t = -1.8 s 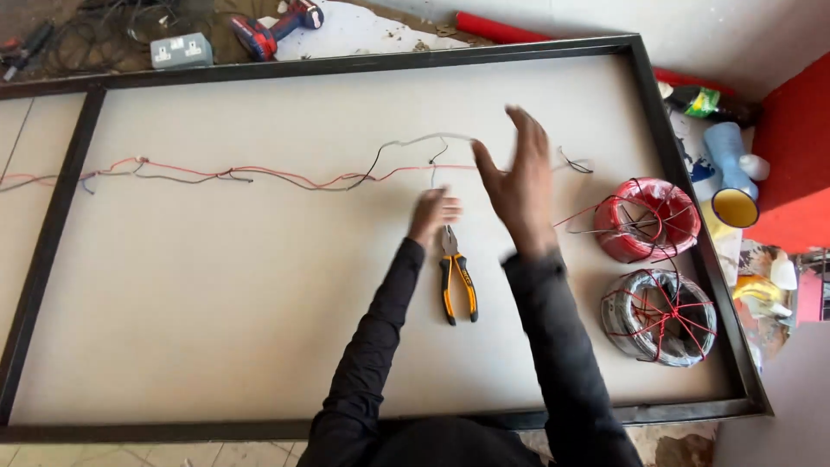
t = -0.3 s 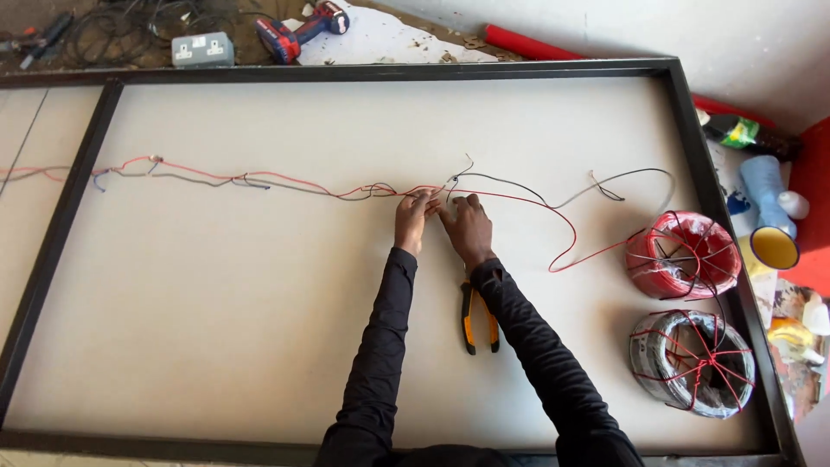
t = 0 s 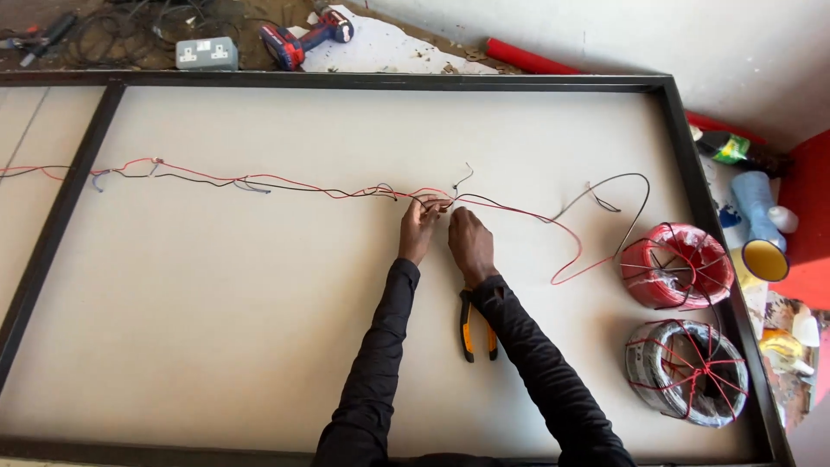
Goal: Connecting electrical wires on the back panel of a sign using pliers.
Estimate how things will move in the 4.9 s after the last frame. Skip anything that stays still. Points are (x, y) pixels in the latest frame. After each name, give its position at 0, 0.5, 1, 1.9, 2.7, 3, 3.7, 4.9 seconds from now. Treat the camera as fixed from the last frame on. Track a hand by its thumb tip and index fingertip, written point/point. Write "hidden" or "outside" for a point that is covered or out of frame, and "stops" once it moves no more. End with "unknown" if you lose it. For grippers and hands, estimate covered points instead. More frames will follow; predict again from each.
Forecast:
long red wire: (421, 191) (417, 196) (422, 211) (415, 188) (404, 194) (401, 193) (404, 194) (404, 202)
long black wire: (428, 201) (425, 210) (433, 235) (443, 210) (425, 217) (417, 214) (426, 224) (424, 233)
short connector lead: (459, 182) (456, 184) (458, 193) (449, 185) (443, 190) stops
left hand: (438, 205)/(439, 197) (432, 212)/(433, 205) (421, 220)/(406, 232) (432, 216)/(433, 213) (426, 209)/(433, 209) (424, 208)/(435, 204) (430, 211)/(433, 209) (430, 220)/(436, 216)
right hand: (453, 219)/(455, 220) (455, 201)/(455, 192) (459, 223)/(462, 227) (455, 212)/(449, 208) (436, 223)/(426, 225) (428, 219)/(424, 218) (432, 215)/(440, 215) (430, 228)/(437, 226)

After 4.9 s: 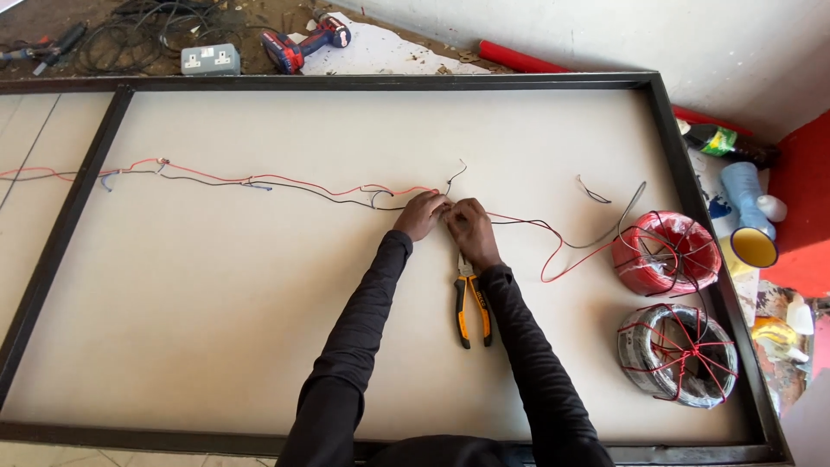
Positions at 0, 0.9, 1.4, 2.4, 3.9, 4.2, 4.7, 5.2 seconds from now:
right hand: (444, 212)/(450, 210) (460, 202)/(460, 206) (455, 194)/(460, 198) (454, 195)/(456, 199) (447, 207)/(447, 198) (448, 206)/(444, 203) stops

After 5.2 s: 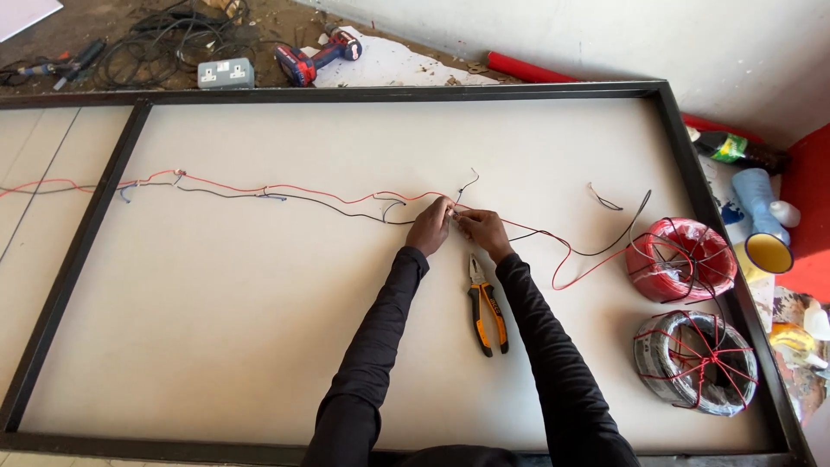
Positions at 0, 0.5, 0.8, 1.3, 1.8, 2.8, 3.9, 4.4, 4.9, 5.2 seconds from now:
long red wire: (431, 193) (428, 197) (429, 195) (426, 194) (428, 196) (429, 197) (444, 212) (461, 175) stops
left hand: (450, 211)/(453, 207) (449, 213)/(455, 209) (454, 212)/(457, 208) (453, 208)/(453, 206) (451, 209)/(455, 208) (454, 210)/(453, 208) (442, 209)/(431, 207) (455, 176)/(462, 184) stops
right hand: (459, 220)/(456, 218) (457, 220)/(464, 213) (459, 209)/(457, 220) (466, 204)/(465, 208) (458, 216)/(455, 221) (460, 208)/(462, 223) (476, 198)/(476, 200) (466, 191)/(467, 200) (465, 187)/(461, 186) (466, 173)/(465, 174)

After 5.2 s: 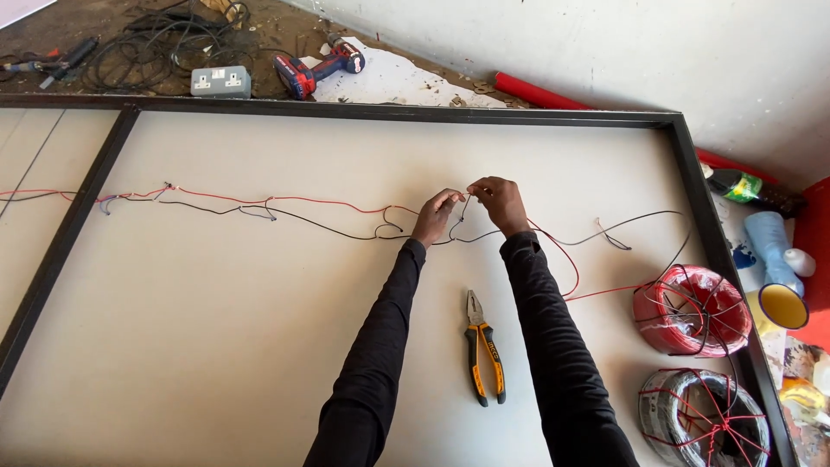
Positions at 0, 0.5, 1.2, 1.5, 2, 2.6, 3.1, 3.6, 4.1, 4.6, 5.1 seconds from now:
left hand: (457, 194)/(467, 194) (467, 200)/(464, 200) (467, 206)/(462, 202) (464, 205)/(463, 203) (463, 208)/(473, 202) (459, 200)/(463, 200) (458, 202)/(463, 200) (456, 206)/(467, 204) (453, 202)/(460, 199) (451, 206)/(456, 202) (451, 210)/(456, 205)
right hand: (469, 188)/(467, 189) (467, 194)/(467, 194) (466, 200)/(466, 199) (468, 200)/(467, 199) (473, 204)/(471, 205) (458, 210)/(461, 208) (466, 195)/(466, 201) (473, 207)/(479, 213) (455, 205)/(456, 210) (462, 200)/(460, 204) (479, 195)/(476, 199)

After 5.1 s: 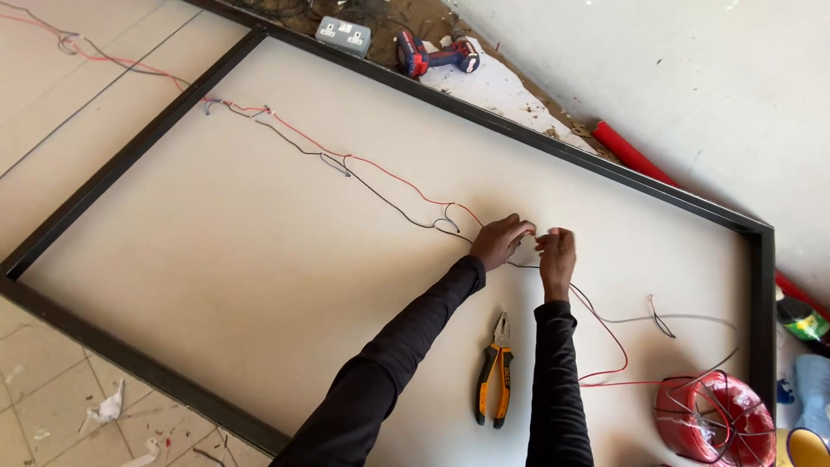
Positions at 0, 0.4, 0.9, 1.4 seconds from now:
right hand: (555, 230)/(548, 232) (539, 229)/(528, 240) (537, 246)/(542, 231) (535, 235)/(534, 243)

